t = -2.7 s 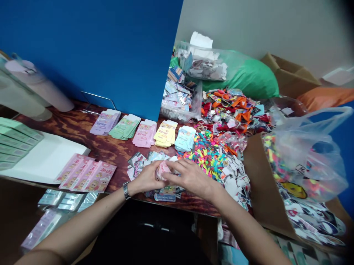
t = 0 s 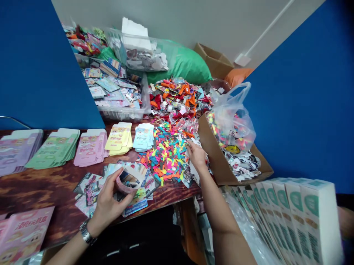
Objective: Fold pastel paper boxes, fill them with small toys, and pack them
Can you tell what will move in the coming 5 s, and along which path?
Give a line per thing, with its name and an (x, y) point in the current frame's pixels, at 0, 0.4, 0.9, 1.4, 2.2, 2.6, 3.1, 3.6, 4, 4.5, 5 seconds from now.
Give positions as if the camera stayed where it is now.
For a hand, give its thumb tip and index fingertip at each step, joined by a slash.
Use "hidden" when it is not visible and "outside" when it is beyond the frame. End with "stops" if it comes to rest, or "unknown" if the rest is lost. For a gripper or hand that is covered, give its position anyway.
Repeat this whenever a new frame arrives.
pink paper box: (128, 182) (129, 182) (128, 183) (138, 173) (140, 173) (137, 178) (131, 178) (75, 211) (41, 223) (29, 228) (37, 238)
pink paper box: hidden hidden hidden hidden hidden hidden hidden hidden (88, 149) (87, 151) (71, 180)
printed trading card: (129, 178) (131, 179) (131, 179) (140, 170) hidden hidden hidden hidden hidden hidden hidden
left hand: (132, 189)/(122, 169) (132, 190)/(122, 169) (134, 189)/(124, 169) (140, 180)/(133, 161) (144, 179)/(134, 156) (139, 184)/(131, 160) (135, 185)/(122, 160) (78, 218)/(54, 196) (52, 222)/(41, 204) (47, 226)/(39, 203) (102, 180)/(51, 166)
right hand: (188, 146)/(187, 142) (187, 147)/(188, 145) (184, 145)/(184, 146) (170, 147)/(170, 148) (151, 169)/(144, 167) (144, 174)/(137, 171) (138, 178)/(129, 171) (119, 169)/(111, 155) (99, 148)/(95, 137) (84, 150)/(77, 135) (78, 174)/(67, 166)

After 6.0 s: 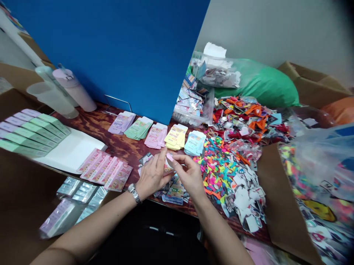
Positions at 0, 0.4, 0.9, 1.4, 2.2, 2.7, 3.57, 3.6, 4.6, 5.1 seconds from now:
pink paper box: (168, 162) (168, 163) (157, 162) (147, 154) (160, 164) (174, 168) (180, 172) (180, 171) (181, 175) (191, 173)
printed trading card: hidden hidden hidden (165, 164) (172, 162) (176, 168) (181, 171) (181, 171) (183, 174) (192, 172)
white sticker: hidden hidden hidden hidden hidden hidden (240, 188) (236, 186) (211, 170) (201, 170)
left hand: (172, 170)/(167, 148) (168, 168)/(165, 145) (168, 173)/(159, 142) (155, 170)/(148, 142) (163, 171)/(161, 155) (174, 175)/(174, 156) (179, 180)/(179, 159) (179, 180)/(179, 159) (180, 182)/(181, 161) (187, 180)/(187, 161)
right hand: (173, 161)/(171, 158) (172, 170)/(170, 156) (169, 159)/(166, 151) (158, 175)/(162, 161) (182, 166)/(174, 160) (244, 182)/(240, 176) (245, 189)/(246, 192) (244, 186)/(244, 188) (213, 166)/(213, 168) (206, 170)/(205, 174)

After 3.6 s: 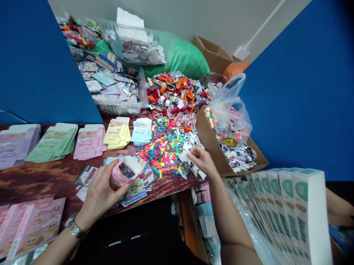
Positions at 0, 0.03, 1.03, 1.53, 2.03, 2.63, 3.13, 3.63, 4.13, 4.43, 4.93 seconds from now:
pink paper box: (125, 172) (124, 172) (127, 174) (137, 167) (133, 178) (119, 181) (121, 176) (122, 172) (123, 172) (124, 173) (129, 176)
printed trading card: (127, 170) (126, 170) (129, 172) (141, 164) hidden hidden hidden hidden hidden hidden hidden
white sticker: (185, 155) (181, 155) (163, 151) (144, 160) hidden hidden hidden hidden hidden hidden hidden
left hand: (128, 180)/(119, 159) (128, 180)/(119, 159) (130, 181)/(121, 161) (139, 174)/(131, 156) (135, 187)/(131, 167) (125, 184)/(113, 162) (125, 180)/(116, 160) (125, 179)/(116, 159) (127, 180)/(117, 160) (129, 181)/(119, 159) (132, 182)/(123, 161)
right hand: (187, 154)/(190, 155) (186, 153)/(188, 154) (163, 147)/(164, 148) (148, 157)/(150, 160) (141, 182)/(130, 181) (158, 131)/(155, 131) (155, 117)/(152, 114) (162, 109)/(160, 108) (157, 116)/(159, 114) stops

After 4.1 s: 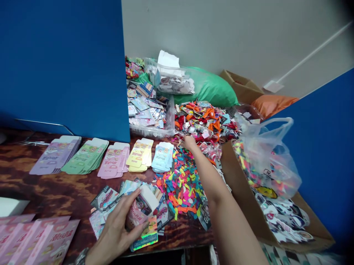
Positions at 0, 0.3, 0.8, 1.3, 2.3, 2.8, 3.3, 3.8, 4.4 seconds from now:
pink paper box: (141, 208) (142, 211) (146, 216) (157, 199) (151, 216) (151, 219) (148, 218) (145, 218) outside
small trinket toy: hidden hidden (182, 144) (177, 163) hidden hidden hidden hidden hidden
left hand: (142, 219)/(138, 192) (145, 221)/(140, 193) (148, 224)/(144, 195) (161, 211)/(155, 182) (155, 222)/(151, 191) (155, 226)/(151, 202) (152, 226)/(144, 194) (149, 222)/(140, 194) outside/(72, 238)
right hand: (179, 142)/(181, 139) (180, 143)/(182, 140) (179, 142)/(181, 140) (176, 167)/(175, 163) (158, 208)/(154, 203) (163, 216)/(159, 200) (158, 215)/(153, 211) (155, 224)/(154, 210) (99, 228)/(96, 211)

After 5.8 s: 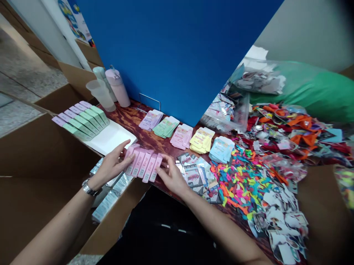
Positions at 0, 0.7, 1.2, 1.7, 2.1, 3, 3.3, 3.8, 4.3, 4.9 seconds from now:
pink paper box: (150, 167) (158, 155) (161, 155) (119, 126) (106, 121) stops
pink paper box: (156, 169) (165, 153) (166, 154) (125, 123) (109, 119) stops
row of pink paper boxes: (141, 162) (150, 158) (151, 158) (109, 132) (98, 128) (104, 130) stops
yellow paper box: hidden hidden hidden hidden hidden (202, 140) (202, 140) (201, 138) (210, 137) (208, 173)
left hand: (134, 155)/(130, 140) (146, 170)/(147, 152) (148, 169)/(139, 148) (114, 144)/(83, 130) (101, 139)/(83, 128) (132, 145)/(122, 125) (211, 143)/(207, 126) (217, 143)/(210, 129) (218, 149)/(215, 125) (212, 182)/(224, 166)
right hand: (157, 168)/(159, 155) (158, 166)/(153, 156) (162, 166)/(164, 147) (127, 134)/(125, 115) (114, 130)/(109, 116) (164, 149)/(161, 142) (196, 174)/(193, 166) (212, 201)/(208, 191) (223, 192)/(222, 179) (226, 184)/(229, 169)

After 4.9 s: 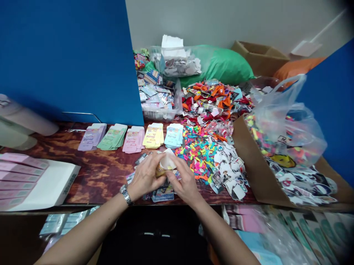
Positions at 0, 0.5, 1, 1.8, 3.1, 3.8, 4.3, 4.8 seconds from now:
yellow paper box: (164, 165) (163, 167) (164, 164) (136, 158) (150, 166) (164, 170) (164, 170) (171, 168)
printed trading card: hidden hidden hidden (159, 160) (166, 155) (170, 166) (169, 166) (175, 165)
left hand: (163, 173)/(165, 154) (161, 175)/(159, 151) (163, 172)/(160, 149) (142, 169)/(132, 150) (159, 173)/(149, 158) (171, 178)/(165, 159) (170, 179)/(164, 160) (171, 176)/(168, 156)
right hand: (169, 170)/(168, 155) (167, 166)/(164, 161) (165, 170)/(163, 157) (158, 180)/(155, 162) (180, 160)/(177, 150) (217, 180)/(218, 168) (204, 167)/(204, 163) (203, 160)/(201, 160)

